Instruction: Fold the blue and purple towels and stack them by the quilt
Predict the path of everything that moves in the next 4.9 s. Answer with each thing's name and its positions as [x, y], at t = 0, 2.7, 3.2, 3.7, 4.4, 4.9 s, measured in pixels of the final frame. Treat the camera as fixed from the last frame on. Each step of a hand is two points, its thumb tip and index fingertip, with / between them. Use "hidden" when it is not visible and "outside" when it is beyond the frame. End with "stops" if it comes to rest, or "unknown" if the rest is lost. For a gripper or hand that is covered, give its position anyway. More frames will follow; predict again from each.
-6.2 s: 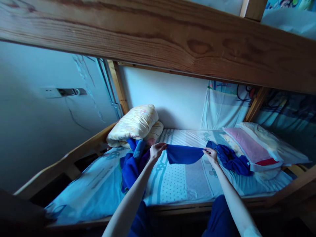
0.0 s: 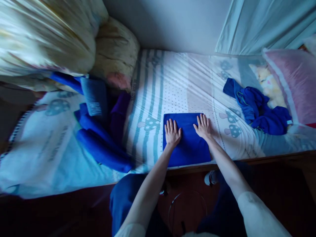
blue towel: [187, 139] [187, 140] [187, 143] [188, 145] [187, 141] [188, 142]
left hand: [181, 130]/[175, 121] [167, 167]/[167, 159] unknown

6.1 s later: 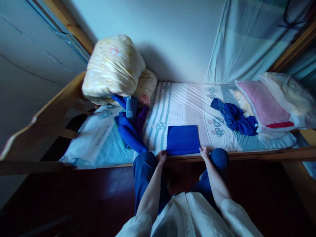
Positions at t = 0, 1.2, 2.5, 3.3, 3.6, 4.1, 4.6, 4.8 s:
left hand: [166, 152]/[166, 151] [171, 156]/[173, 148] [167, 157]/[171, 152] [166, 149]/[166, 149] [166, 149]/[167, 149] [166, 149]/[166, 148] [172, 156]/[173, 148] [170, 155]/[173, 147]
right hand: [199, 147]/[199, 150] [196, 153]/[194, 147] [200, 152]/[197, 150] [198, 147]/[198, 149] [198, 147]/[199, 149] [199, 147]/[199, 148] [195, 153]/[193, 146] [197, 152]/[194, 146]

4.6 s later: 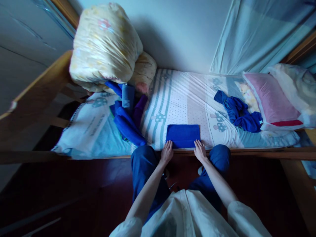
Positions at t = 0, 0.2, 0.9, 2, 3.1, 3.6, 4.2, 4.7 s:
blue towel: [183, 136] [183, 136] [183, 139] stops
left hand: [171, 150]/[173, 141] [169, 149]/[173, 141] [168, 151]/[173, 146] [166, 142]/[166, 142] [168, 151]/[172, 141] [167, 151]/[171, 144] [166, 152]/[171, 144] [167, 142]/[166, 140]
right hand: [196, 148]/[194, 140] [198, 147]/[194, 140] [199, 148]/[195, 146] [200, 142]/[200, 142] [198, 149]/[194, 141] [200, 148]/[195, 144] [200, 149]/[198, 143] [198, 142]/[199, 141]

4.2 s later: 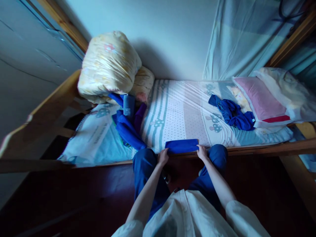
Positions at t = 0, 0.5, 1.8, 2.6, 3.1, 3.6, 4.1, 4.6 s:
blue towel: [182, 145] [181, 144] [182, 143] [170, 132] [147, 121] [141, 121] [139, 122] [137, 122]
left hand: [166, 155]/[169, 147] [166, 145]/[165, 144] [169, 141]/[168, 141] [163, 134]/[159, 127] [151, 130]/[146, 126] [146, 127]/[139, 124] unknown
right hand: [198, 149]/[196, 145] [196, 143]/[197, 143] [197, 143]/[199, 141] [161, 131]/[165, 128] [131, 122]/[138, 120] [124, 121]/[130, 118] [126, 124]/[132, 117] [167, 139]/[168, 136]

